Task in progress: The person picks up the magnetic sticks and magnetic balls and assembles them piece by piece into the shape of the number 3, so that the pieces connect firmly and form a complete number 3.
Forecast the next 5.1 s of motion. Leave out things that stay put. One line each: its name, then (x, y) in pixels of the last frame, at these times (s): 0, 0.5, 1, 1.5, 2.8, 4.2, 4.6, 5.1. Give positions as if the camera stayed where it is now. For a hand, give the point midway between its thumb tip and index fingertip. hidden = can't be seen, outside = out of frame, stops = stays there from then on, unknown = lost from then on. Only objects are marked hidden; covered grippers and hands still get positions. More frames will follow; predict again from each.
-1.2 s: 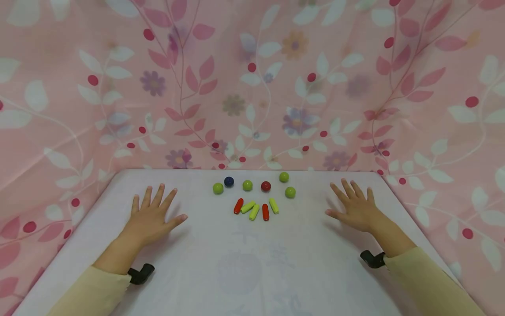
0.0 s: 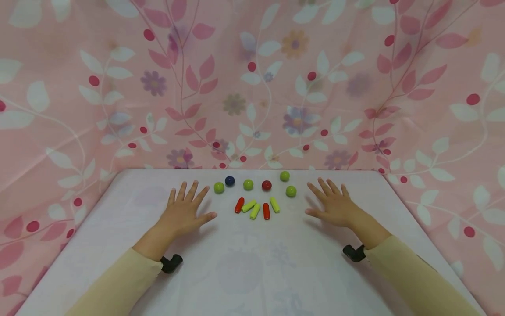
red magnetic stick: (239, 205) (239, 205) (239, 205) (239, 205) (240, 203) (235, 207) (236, 212) (246, 221)
green magnetic ball: (291, 191) (291, 191) (291, 191) (291, 191) (293, 191) (297, 207) (296, 214) (291, 221)
right hand: (307, 198) (300, 197) (295, 197) (293, 195) (289, 191) (292, 210) (291, 216) (286, 224)

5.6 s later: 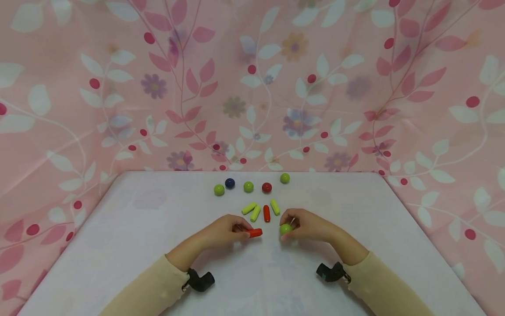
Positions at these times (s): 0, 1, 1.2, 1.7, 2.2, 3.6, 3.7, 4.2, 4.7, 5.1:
red magnetic stick: (255, 233) (266, 244) stops
green magnetic ball: (286, 230) (280, 239) stops
left hand: (249, 236) (260, 245) (260, 246) (260, 245) (260, 245) (231, 205) (228, 201) (217, 188) stops
right hand: (281, 234) (275, 245) stops

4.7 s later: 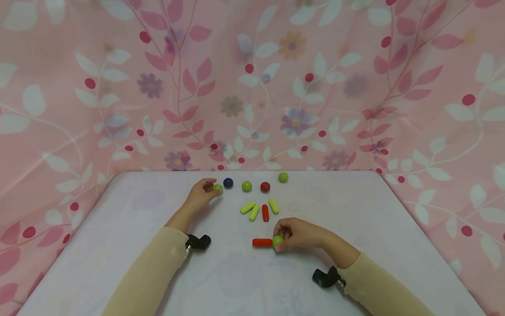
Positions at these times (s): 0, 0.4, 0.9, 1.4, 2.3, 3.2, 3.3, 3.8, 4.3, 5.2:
green magnetic ball: (218, 189) (218, 189) (218, 189) (219, 192) (226, 208) (235, 230) (237, 232) (242, 237) (245, 240) (246, 240)
left hand: (216, 186) (217, 187) (217, 188) (218, 191) (225, 208) (236, 231) (237, 233) (242, 239) (245, 241) (246, 242)

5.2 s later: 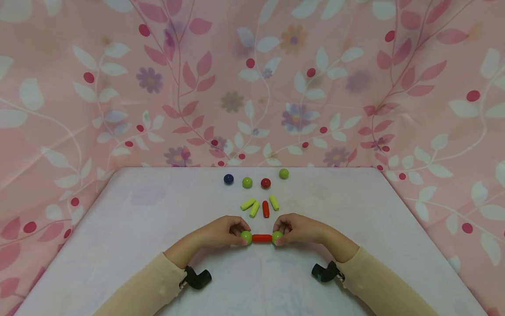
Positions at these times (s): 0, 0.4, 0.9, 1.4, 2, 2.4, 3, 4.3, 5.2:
right hand: (274, 241) (274, 241) (274, 241) (275, 238) (281, 216) (279, 204) (273, 198) (271, 201) (275, 209)

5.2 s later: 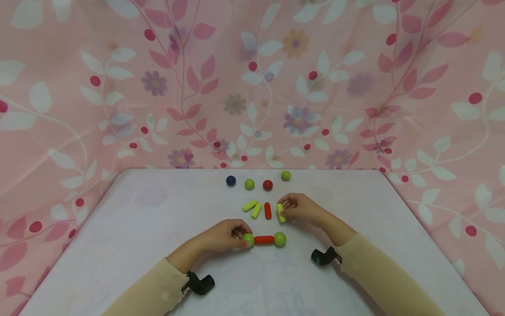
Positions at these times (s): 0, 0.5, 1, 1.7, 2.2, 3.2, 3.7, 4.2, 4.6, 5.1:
yellow-green magnetic stick: (281, 213) (279, 219) (278, 222) stops
right hand: (278, 210) (276, 217) (275, 220) (275, 222) (275, 221) (287, 198) (288, 186) (289, 179) (288, 174) (284, 173)

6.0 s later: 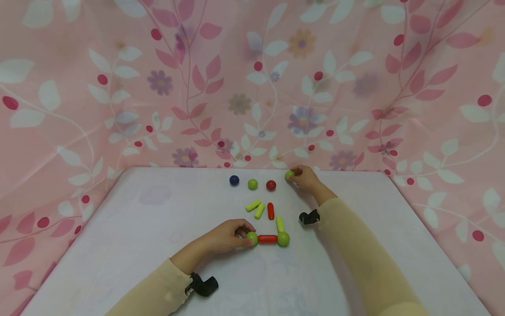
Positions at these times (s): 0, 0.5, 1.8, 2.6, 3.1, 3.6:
green magnetic ball: (290, 176) (291, 178) (289, 191) (286, 202) (283, 205) (281, 206)
left hand: (253, 240) (253, 239) (256, 238) (262, 240) stops
right hand: (288, 175) (289, 178) (287, 192) (283, 201) (281, 206) (278, 207)

